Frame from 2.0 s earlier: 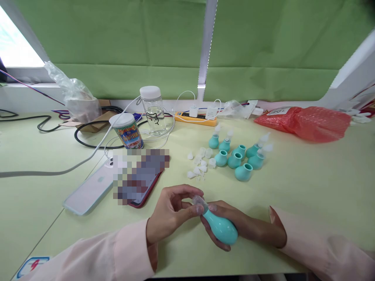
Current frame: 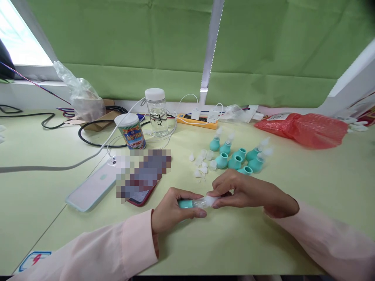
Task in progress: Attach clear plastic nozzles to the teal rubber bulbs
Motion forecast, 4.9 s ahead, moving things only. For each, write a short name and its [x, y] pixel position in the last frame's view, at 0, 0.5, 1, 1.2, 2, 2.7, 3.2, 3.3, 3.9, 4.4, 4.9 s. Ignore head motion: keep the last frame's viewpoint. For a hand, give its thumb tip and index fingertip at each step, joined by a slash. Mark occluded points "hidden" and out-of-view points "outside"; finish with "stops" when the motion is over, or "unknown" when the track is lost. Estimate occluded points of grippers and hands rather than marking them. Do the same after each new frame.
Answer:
teal rubber bulb: [186, 205] [186, 211] [183, 213] [183, 221] [187, 204] [248, 131] [239, 143] stops
clear plastic nozzle tube: [199, 203] [199, 208] [196, 200] [198, 201] [197, 195] [255, 122] [243, 136] stops
translucent white nozzle tip: [209, 201] [209, 205] [205, 196] [204, 193] [205, 187] [260, 116] [245, 131] stops
left hand: [208, 214]/[208, 206] [207, 218]/[209, 205] [204, 204]/[208, 205] [199, 197]/[208, 212] [205, 218]/[191, 217] [201, 195]/[201, 198] [201, 198]/[201, 201] [200, 198]/[201, 202] [201, 201]/[201, 205] [198, 203]/[200, 190] [198, 205]/[212, 193]
right hand: [214, 208]/[210, 208] [213, 211]/[209, 212] [207, 204]/[199, 198] [206, 198]/[205, 202] [204, 194]/[199, 189] [265, 112]/[264, 116] [251, 126]/[254, 128] [249, 127]/[248, 126] [221, 170]/[209, 172] [206, 192]/[198, 191] [206, 181]/[202, 182]

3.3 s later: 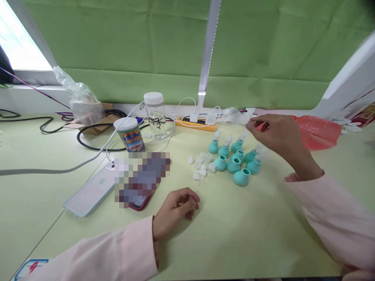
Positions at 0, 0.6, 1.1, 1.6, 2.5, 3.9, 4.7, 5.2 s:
clear plastic nozzle tube: hidden hidden [198, 190] [202, 192] [191, 198] [193, 199] [197, 200] [195, 202]
left hand: [199, 201]/[200, 205] [200, 204]/[200, 208] [197, 206]/[199, 193] [197, 209]/[211, 196] [194, 203]/[196, 196] [196, 203]/[197, 197] [194, 202]/[201, 196] [194, 206]/[198, 202]
right hand: [246, 130]/[245, 128] [219, 173]/[208, 175] [205, 195]/[196, 194] [205, 184]/[201, 185] [199, 200]/[194, 200] [202, 200]/[194, 200] [221, 172]/[215, 172] [244, 177]/[253, 176]

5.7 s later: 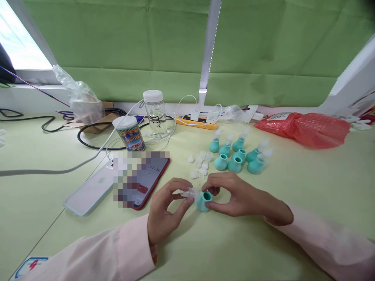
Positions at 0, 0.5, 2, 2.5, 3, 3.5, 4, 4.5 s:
teal rubber bulb: [204, 201] [204, 194] [212, 184] [210, 195] [208, 203] [210, 210] [212, 214] [209, 209]
clear plastic nozzle tube: [189, 194] [189, 191] [187, 182] [195, 196] [194, 202] [197, 213] [199, 218] [195, 204]
left hand: [191, 200]/[190, 193] [192, 196]/[191, 187] [188, 181]/[193, 183] [200, 199]/[202, 197] [201, 207]/[199, 206] [203, 219]/[205, 210] [205, 224]/[205, 217] [206, 221]/[203, 198]
right hand: [209, 204]/[203, 196] [200, 200]/[195, 195] [202, 183]/[199, 182] [207, 197]/[203, 196] [210, 203]/[203, 202] [206, 219]/[211, 218] [206, 231]/[208, 225] [201, 231]/[192, 220]

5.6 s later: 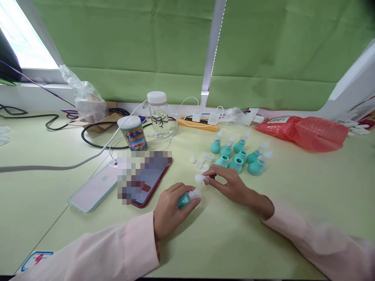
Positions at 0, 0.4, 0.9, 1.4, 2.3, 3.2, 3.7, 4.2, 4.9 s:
teal rubber bulb: [183, 201] [182, 203] [182, 206] [182, 209] [182, 210] [187, 199] [193, 140] [188, 147] [188, 147]
clear plastic nozzle tube: [194, 194] [193, 196] [193, 200] [193, 202] [192, 203] [198, 189] [196, 132] [189, 138] [189, 139]
translucent white nozzle tip: [200, 179] [202, 193] [203, 197] [202, 200] [201, 200] [206, 181] [198, 126] [191, 132] [190, 134]
left hand: [198, 199]/[197, 192] [198, 200]/[199, 194] [199, 204]/[202, 197] [200, 207]/[201, 201] [199, 208]/[200, 200] [201, 200]/[201, 205] [192, 194]/[197, 188] [192, 197]/[198, 198] [193, 198]/[200, 202]
right hand: [205, 180]/[202, 180] [210, 194]/[203, 193] [211, 203]/[203, 197] [210, 207]/[203, 204] [206, 209]/[209, 208] [206, 182]/[209, 184] [197, 123]/[200, 130] [191, 133]/[192, 131] [204, 166]/[193, 163]

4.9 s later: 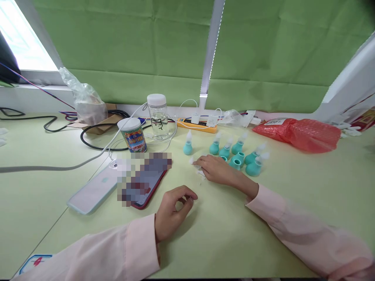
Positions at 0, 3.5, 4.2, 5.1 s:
left hand: [193, 199]/[199, 202] [198, 209]/[205, 195] [196, 194]/[200, 194] [199, 201]/[198, 200]
right hand: [203, 168]/[192, 164] [207, 180]/[202, 179] [203, 198]/[198, 196] [203, 198]/[197, 196]

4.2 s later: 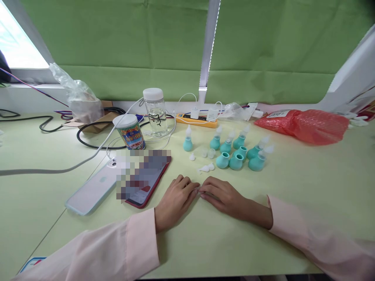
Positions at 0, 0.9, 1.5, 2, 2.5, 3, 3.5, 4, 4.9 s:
teal rubber bulb: [223, 161] [223, 161] [223, 161] [223, 161] [220, 161] [214, 179] [213, 193] [217, 196] [214, 197]
clear plastic nozzle tube: [198, 190] [196, 193] [196, 193] [199, 192] [196, 196] [198, 186] [194, 185] [198, 192] [199, 200]
left hand: [197, 191]/[202, 191] [200, 198]/[199, 197] [200, 198]/[200, 197] [198, 196]/[202, 190] [196, 200]/[201, 196] [193, 190]/[205, 182] [196, 189]/[191, 172] [203, 197]/[202, 193] [204, 207]/[206, 199]
right hand: [204, 195]/[199, 193] [204, 194]/[198, 193] [204, 197]/[197, 196] [218, 171]/[216, 164] [217, 164]/[218, 150] [212, 187]/[219, 170] [208, 198]/[203, 183] [212, 196]/[207, 190] [210, 211]/[205, 200]

